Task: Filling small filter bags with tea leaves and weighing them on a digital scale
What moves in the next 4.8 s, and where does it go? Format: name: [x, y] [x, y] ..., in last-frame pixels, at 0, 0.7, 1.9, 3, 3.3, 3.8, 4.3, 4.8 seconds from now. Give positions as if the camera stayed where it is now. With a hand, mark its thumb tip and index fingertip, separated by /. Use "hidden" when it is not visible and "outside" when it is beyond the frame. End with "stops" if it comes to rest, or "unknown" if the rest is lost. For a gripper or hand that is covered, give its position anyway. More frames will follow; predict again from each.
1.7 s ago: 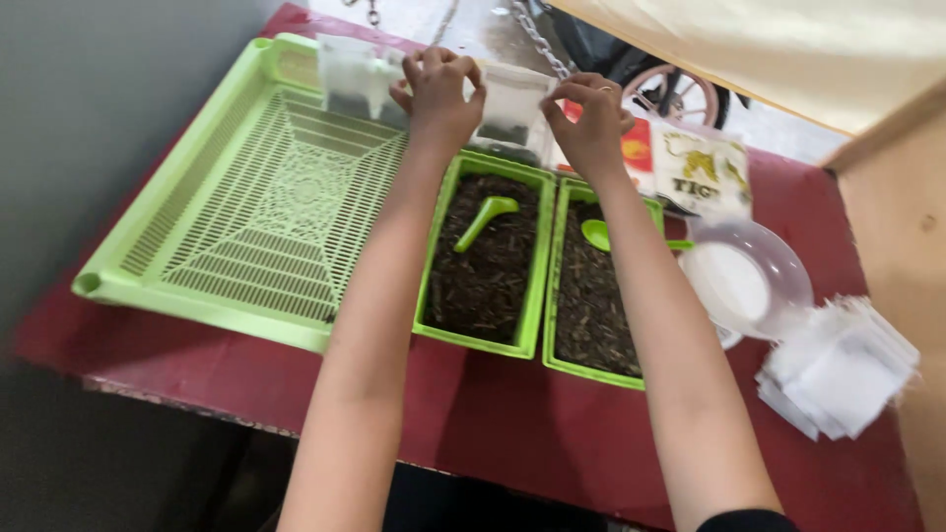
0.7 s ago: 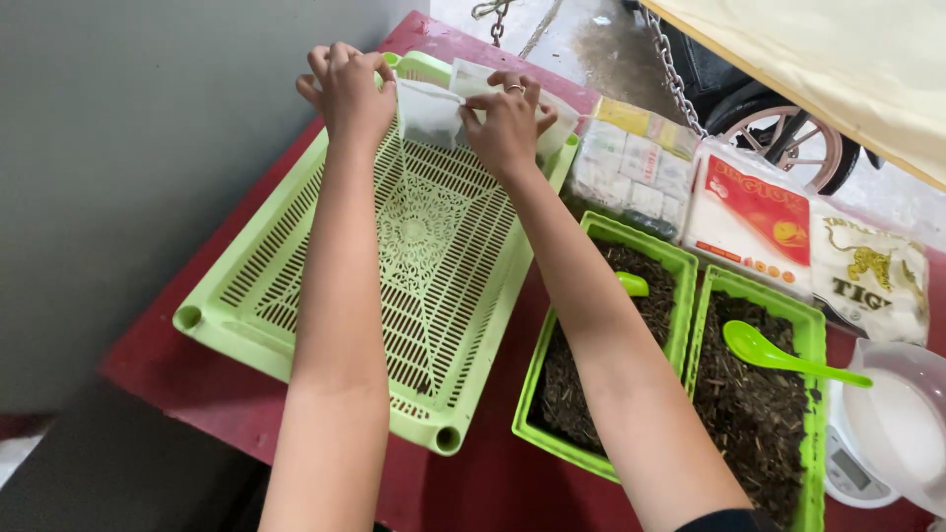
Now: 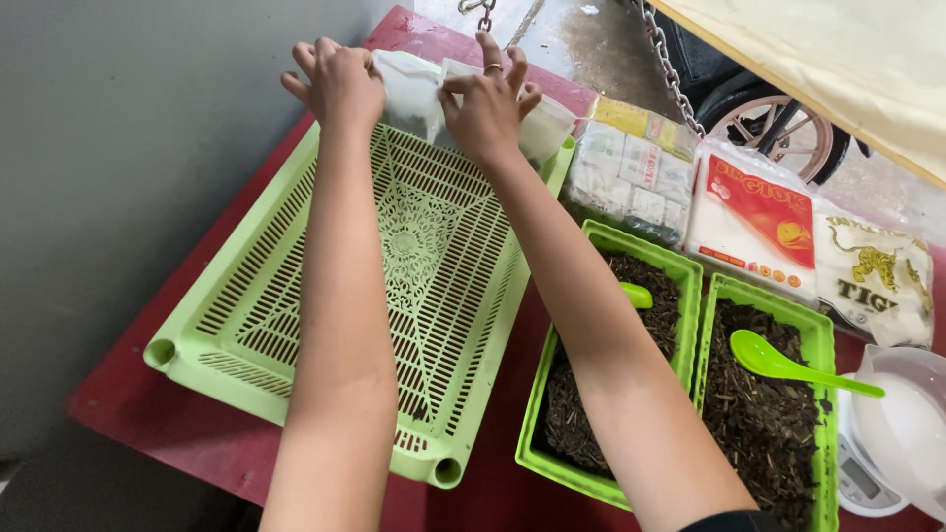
white drawstring filter bag: hidden hidden outside outside outside outside [847, 423] [863, 444]
left hand: [367, 71]/[376, 78] [458, 130]/[459, 129] outside outside outside outside [863, 371]/[854, 358] [840, 397]/[846, 388]
right hand: [437, 94]/[439, 95] [527, 171]/[526, 163] outside outside outside outside [886, 394]/[884, 387] [902, 422]/[898, 417]

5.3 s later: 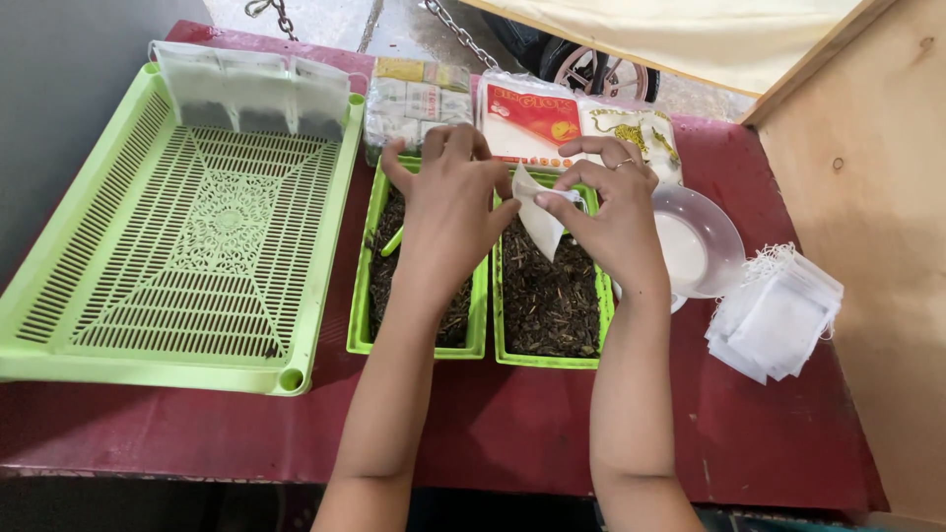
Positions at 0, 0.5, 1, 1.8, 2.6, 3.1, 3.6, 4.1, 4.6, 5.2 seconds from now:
white drawstring filter bag: [540, 211] [526, 223] [536, 213] [545, 213] [539, 215] [550, 204] [551, 215] [558, 200] [557, 207] [552, 227]
left hand: [506, 206]/[499, 200] [530, 206]/[522, 198] [532, 201]/[527, 197] [543, 185]/[526, 194] [550, 203]/[562, 191] [551, 187]/[540, 186] [555, 193]/[549, 186] [555, 184]/[546, 181] [578, 244]/[563, 180] [517, 278]/[523, 192]
right hand: [537, 197]/[558, 200] [563, 173]/[541, 197] [561, 206]/[550, 194] [570, 182]/[570, 175] [571, 192]/[560, 187] [589, 186]/[593, 181] [583, 191]/[588, 188] [579, 194]/[574, 188] [586, 199]/[580, 182] [594, 205]/[595, 193]

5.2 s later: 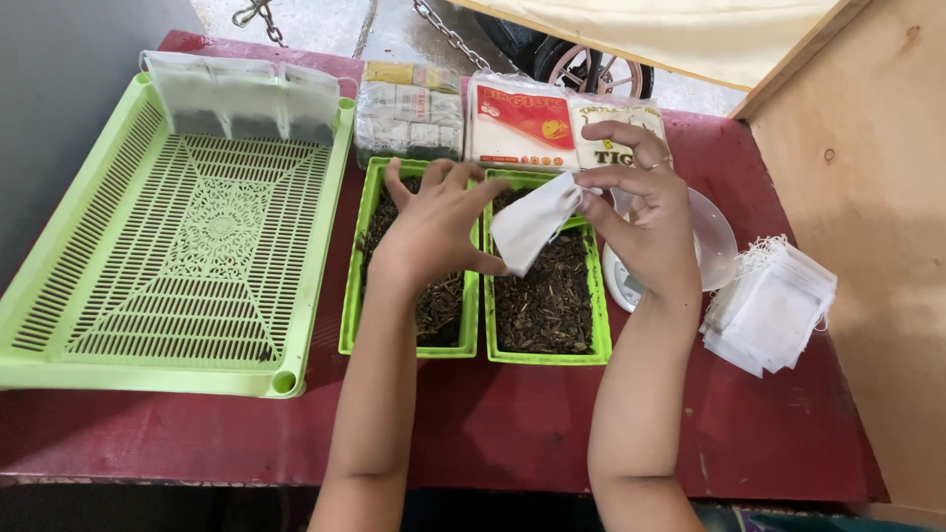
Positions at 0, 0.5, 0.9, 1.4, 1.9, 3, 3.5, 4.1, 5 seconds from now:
white drawstring filter bag: [532, 222] [533, 198] [505, 197] [497, 204] [501, 207] [502, 208] stops
green plastic spoon: [573, 220] [573, 220] [573, 220] [556, 222] [556, 211] [554, 205] [565, 220] [583, 203] [558, 212]
left hand: [503, 275]/[506, 189] [533, 234]/[536, 187] [473, 227]/[481, 187] [470, 232]/[470, 200] [475, 232]/[471, 205] [479, 230]/[472, 208] stops
right hand: [573, 199]/[574, 187] [562, 198]/[563, 183] [615, 189]/[617, 163] [606, 225]/[604, 216] [586, 193]/[583, 189] [574, 197]/[576, 199] [579, 206]/[584, 206] [616, 182]/[617, 185] [576, 197]/[574, 199]

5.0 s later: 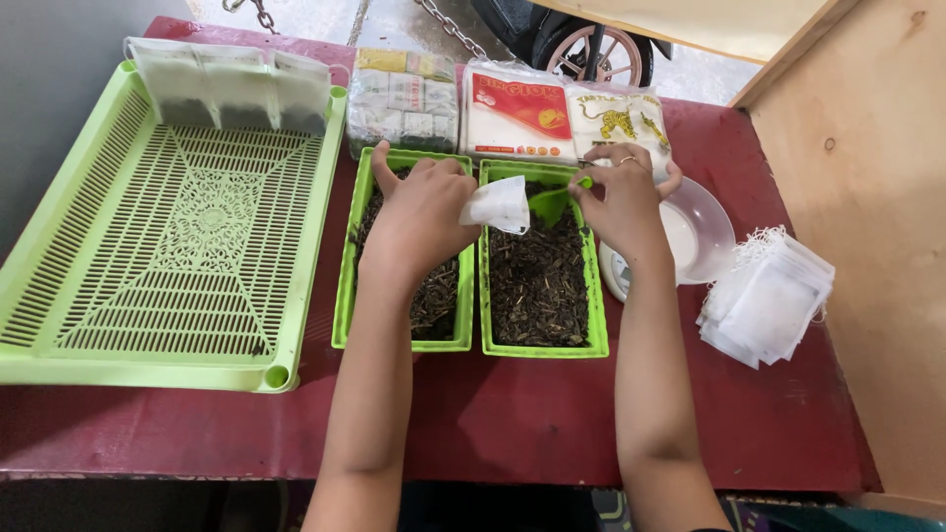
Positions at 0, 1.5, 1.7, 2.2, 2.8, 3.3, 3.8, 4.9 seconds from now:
white drawstring filter bag: [498, 205] [509, 198] [518, 195] [512, 174] [491, 160] [515, 164] [531, 162] [540, 182]
green plastic spoon: [551, 204] [583, 180] [584, 177] [578, 150] [548, 204] [551, 211] stops
left hand: [477, 223]/[469, 204] [495, 226]/[478, 200] [508, 226]/[488, 200] [522, 208]/[502, 194] [501, 202]/[474, 169] [520, 200]/[498, 171] [537, 214]/[507, 156] [533, 217]/[527, 176]
right hand: [571, 188]/[570, 190] [642, 153]/[643, 158] [635, 155]/[635, 155] [628, 179]/[625, 158] [586, 180]/[593, 184] [543, 183]/[556, 163] [568, 176]/[573, 173] [591, 165]/[585, 157]

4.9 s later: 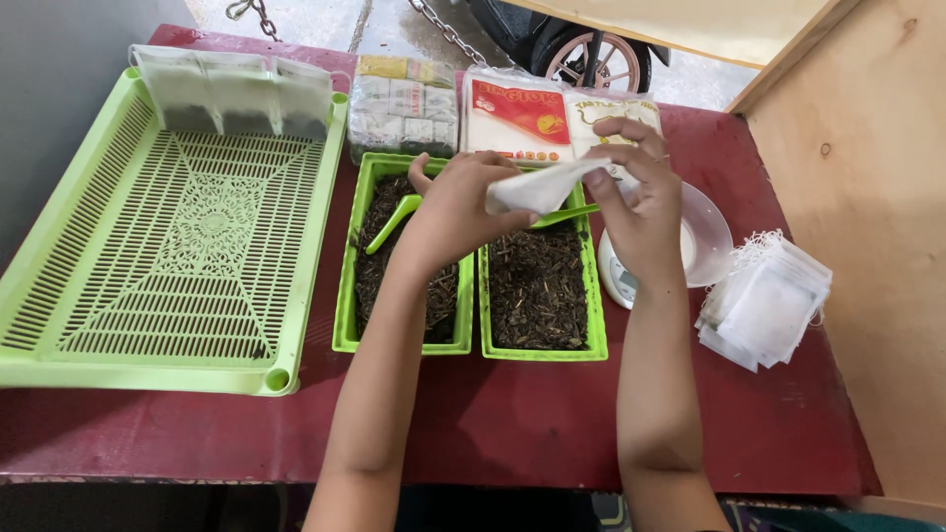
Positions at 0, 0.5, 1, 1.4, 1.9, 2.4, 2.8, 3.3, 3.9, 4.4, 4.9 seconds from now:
white drawstring filter bag: [540, 186] [548, 150] [547, 151] [535, 207] [544, 209] [533, 208] [532, 209] [529, 211] [539, 220] [517, 185] [520, 186]
left hand: [533, 221]/[526, 181] [518, 211]/[514, 185] [513, 209]/[510, 189] [512, 218]/[508, 208] [554, 195]/[510, 141] [519, 173]/[516, 171] [519, 180]/[517, 176] [531, 202]/[526, 193] [553, 274]/[545, 213] [497, 227]/[487, 193] [497, 223]/[487, 195]
right hand: [589, 170]/[583, 162] [561, 189]/[565, 186] [557, 192]/[563, 190] [557, 187]/[554, 169] [546, 186]/[569, 186] [591, 154]/[551, 163] [542, 184]/[545, 179] [544, 192]/[550, 187] [563, 201]/[571, 188] [593, 202]/[598, 188] [592, 207]/[591, 194]

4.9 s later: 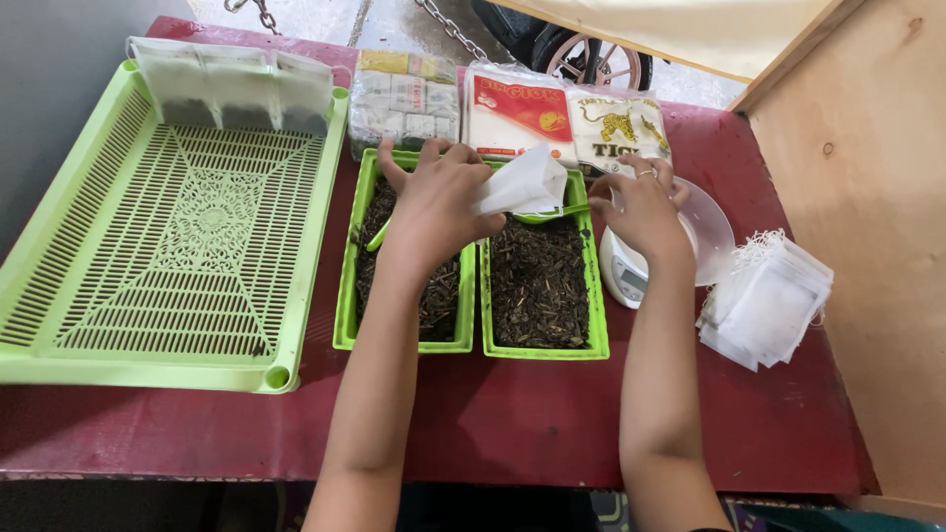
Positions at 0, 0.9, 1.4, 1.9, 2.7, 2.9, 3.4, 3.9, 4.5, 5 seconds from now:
white drawstring filter bag: [522, 185] [523, 186] [522, 187] [521, 189] [526, 197] [527, 195] [520, 182] [481, 161] [489, 166] [495, 168]
green plastic spoon: [545, 214] [574, 180] [553, 219] [574, 195] [605, 179] hidden hidden [560, 187] [528, 195] [539, 205]
left hand: [498, 222]/[489, 193] [500, 225]/[487, 195] [499, 224]/[485, 194] [498, 225]/[484, 195] [499, 236]/[480, 236] [507, 234]/[487, 231] [510, 225]/[487, 219] [469, 205]/[450, 187] [476, 209]/[457, 192] [486, 216]/[462, 198]
right hand: [594, 206]/[593, 193] [565, 176]/[582, 180] [558, 183]/[575, 188] [597, 166]/[609, 174] [667, 137]/[664, 148] [663, 145]/[659, 153] [676, 169]/[671, 153] [588, 168]/[598, 172] [541, 186]/[555, 187] [551, 188]/[566, 188]

